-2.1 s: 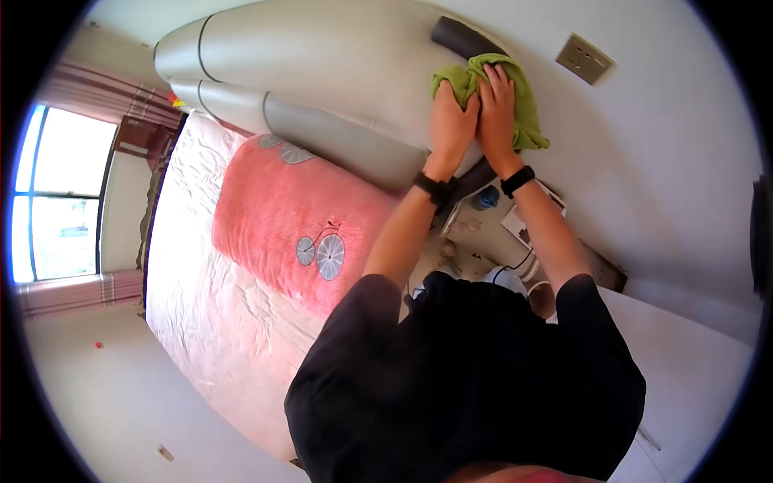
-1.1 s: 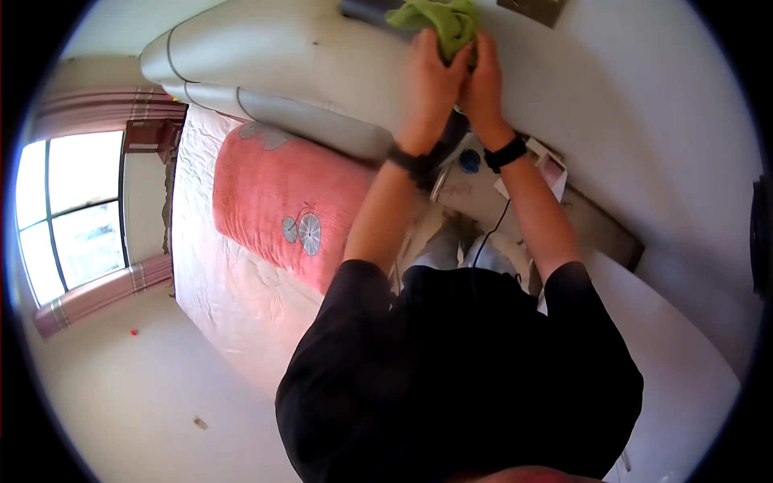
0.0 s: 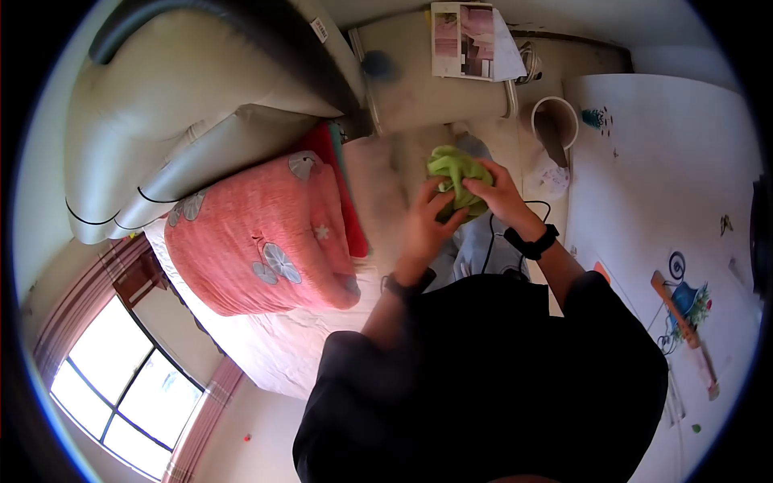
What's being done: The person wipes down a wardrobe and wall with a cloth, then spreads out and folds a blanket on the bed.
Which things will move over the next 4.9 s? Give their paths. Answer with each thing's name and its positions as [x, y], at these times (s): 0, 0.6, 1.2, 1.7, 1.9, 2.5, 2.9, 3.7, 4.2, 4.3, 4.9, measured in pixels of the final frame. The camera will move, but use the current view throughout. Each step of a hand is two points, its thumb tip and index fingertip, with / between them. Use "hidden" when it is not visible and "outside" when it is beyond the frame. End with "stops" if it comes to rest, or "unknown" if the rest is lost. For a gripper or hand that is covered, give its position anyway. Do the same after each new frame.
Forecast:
green cleaning cloth: [459, 179] [493, 203] [505, 192] [339, 74] [259, 26] [389, 84] [478, 68] [483, 38] stops
pink blanket with bicycle print: [260, 235] [260, 235] [260, 235] [260, 235] [260, 235] [260, 235] [260, 235] [260, 235] [272, 285] [270, 327] [292, 296]
left hand: [463, 212]/[451, 177] [500, 311]/[495, 265] [507, 352]/[487, 315] [253, 258]/[221, 228] [139, 195]/[124, 175] [350, 115]/[338, 117] [458, 123]/[430, 97] [326, 302]/[328, 296] [270, 367]/[266, 355] [247, 414]/[243, 403] [343, 328]/[336, 323]
right hand: [466, 181]/[459, 161] [517, 282]/[516, 254] [509, 320]/[516, 294] [244, 276]/[221, 222] [135, 196]/[129, 145] [339, 112]/[353, 94] [462, 80]/[480, 63] [343, 220]/[345, 208] [287, 299]/[277, 291] [329, 344]/[323, 339] [338, 245]/[348, 242]

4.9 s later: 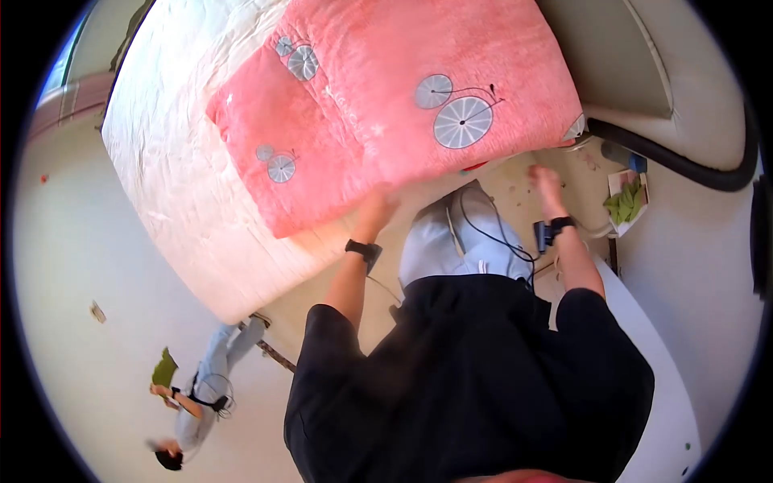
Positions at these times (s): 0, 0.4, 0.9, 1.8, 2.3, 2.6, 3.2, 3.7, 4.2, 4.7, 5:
pink blanket with bicycle print: [393, 103] [411, 98] [437, 134] [398, 198] [390, 212] [401, 206] [484, 258] [499, 266] [525, 166] [482, 137] [485, 144]
left hand: [397, 196]/[387, 183] [393, 155]/[410, 156] [335, 215]/[327, 198] unknown
right hand: [536, 165]/[529, 169] [567, 110]/[555, 112] [597, 135]/[593, 128] unknown

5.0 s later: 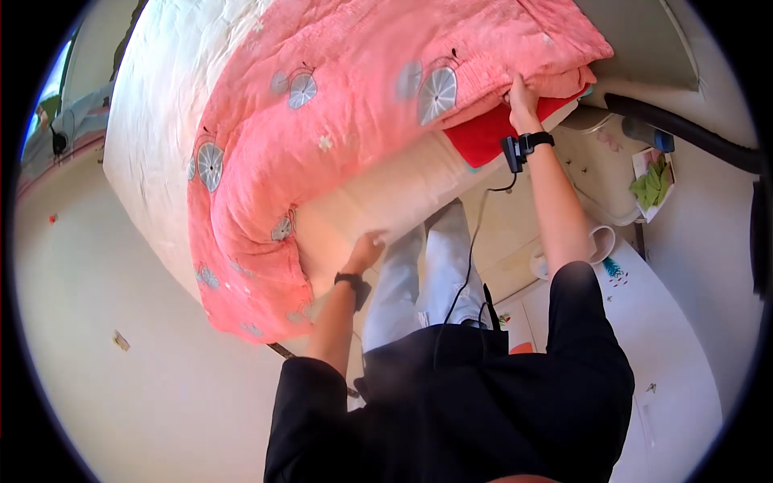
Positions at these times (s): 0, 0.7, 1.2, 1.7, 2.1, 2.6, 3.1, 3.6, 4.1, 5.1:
pink blanket with bicycle print: [350, 109] [342, 144] [322, 177] [264, 267] [265, 278] [257, 294] [260, 292] [261, 290] [238, 299] [212, 292]
left hand: [381, 242]/[383, 227] [415, 174]/[400, 143] [357, 248]/[354, 236] [258, 335]/[256, 337] [254, 335]/[256, 338] [248, 336]/[245, 339] [257, 345]/[258, 346] [253, 342]/[259, 339] [237, 358]/[236, 356] [189, 322]/[187, 318]
right hand: [510, 70]/[509, 84] [645, 33]/[638, 31] [474, 148]/[472, 144] [292, 270]/[291, 262] [290, 259]/[291, 253] [297, 247]/[302, 241] [302, 251]/[306, 246] [286, 256]/[287, 247] [281, 277]/[284, 267] [215, 317]/[213, 307]

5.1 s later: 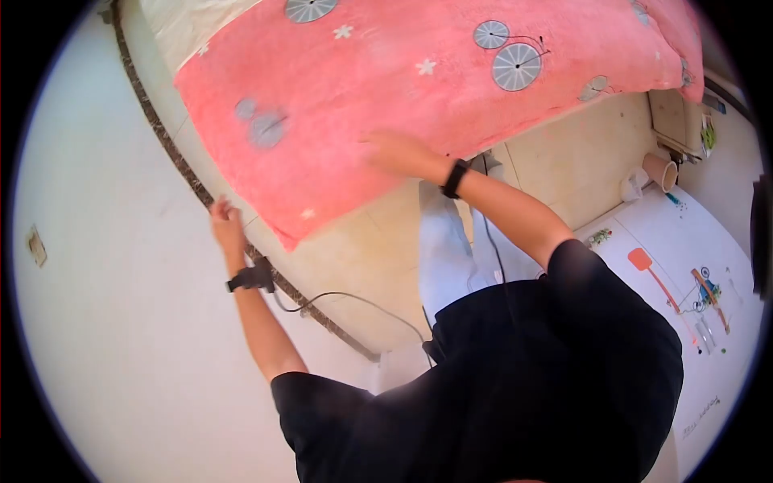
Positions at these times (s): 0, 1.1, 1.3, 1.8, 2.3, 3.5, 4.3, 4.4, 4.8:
pink blanket with bicycle print: [411, 85] [494, 78] [487, 61] [442, 69] [480, 84] [443, 93] [411, 108] [406, 115] [392, 130]
left hand: [231, 201]/[225, 192] [255, 148]/[245, 114] [299, 150]/[278, 131] [377, 151]/[384, 149] [379, 181]/[381, 173] [314, 216]/[324, 205] [298, 212]/[306, 201] [297, 215]/[305, 204] [265, 220]/[266, 211]
right hand: [370, 156]/[363, 135] [654, 34]/[636, 11] [591, 29]/[577, 17] [545, 75]/[540, 79] [590, 107]/[583, 107] [576, 94]/[565, 99] [558, 99]/[545, 104] [542, 110]/[527, 115] [491, 103]/[489, 102]

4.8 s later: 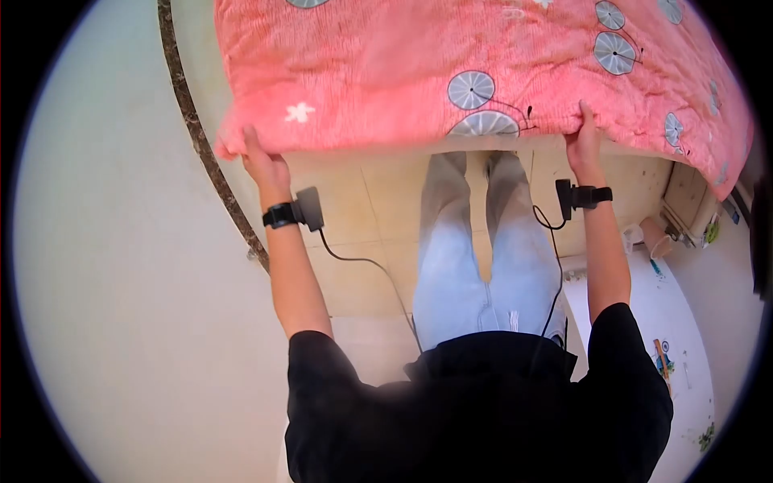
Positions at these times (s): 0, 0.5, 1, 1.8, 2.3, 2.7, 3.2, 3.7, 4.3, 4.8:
pink blanket with bicycle print: [471, 72] [461, 65] [434, 79] [627, 65] [689, 101] [682, 94] [705, 113] [726, 140] [727, 133] hidden
left hand: [244, 129]/[249, 119] [238, 130]/[261, 115] [177, 167]/[178, 154] [623, 139]/[633, 99] [646, 135]/[660, 107] [640, 149]/[655, 114] [677, 155]/[689, 121] [705, 181]/[713, 153] [716, 160]/[716, 141] [752, 197]/[753, 190]
right hand: [582, 104]/[576, 101] [572, 107]/[552, 107] [567, 126]/[552, 136] [645, 154]/[634, 150] [703, 164]/[697, 156] [690, 168]/[686, 164] [716, 185]/[710, 178] [727, 196]/[724, 190] [723, 183]/[716, 173] [742, 205]/[740, 210]

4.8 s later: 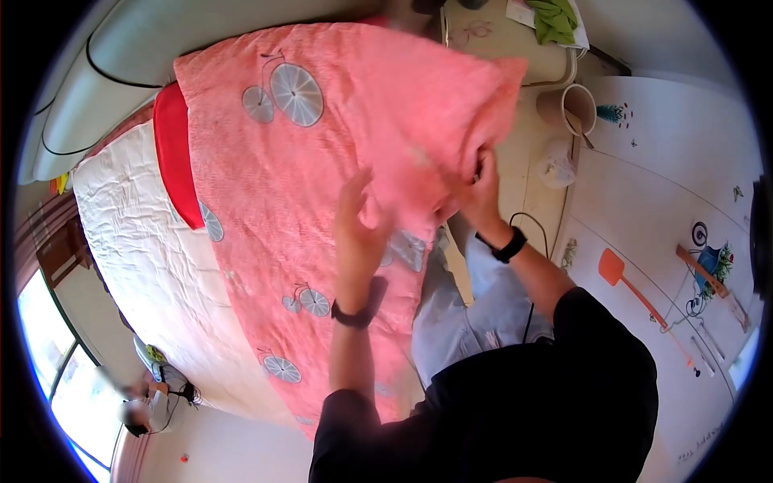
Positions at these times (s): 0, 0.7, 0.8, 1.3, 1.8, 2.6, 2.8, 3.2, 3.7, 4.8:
pink blanket with bicycle print: [320, 199] [356, 101] [363, 94] [377, 89] [346, 89] [309, 252] [298, 273] [306, 269] [290, 226] [329, 424]
left hand: [391, 203]/[367, 170] [463, 56]/[450, 55] [477, 60]/[453, 54] [495, 75]/[470, 57] [394, 92]/[409, 100] [452, 202]/[446, 199] [448, 207]/[445, 203] [472, 174]/[466, 186] [458, 15]/[452, 31] [404, 415]/[402, 405]
right hand: [443, 171]/[464, 158] [483, 54]/[475, 53] [482, 48]/[475, 49] [506, 48]/[503, 51] [507, 138]/[507, 124] [322, 103]/[322, 95] [293, 87]/[298, 91] [281, 160]/[286, 132] [233, 7]/[238, 19] [304, 421]/[308, 413]

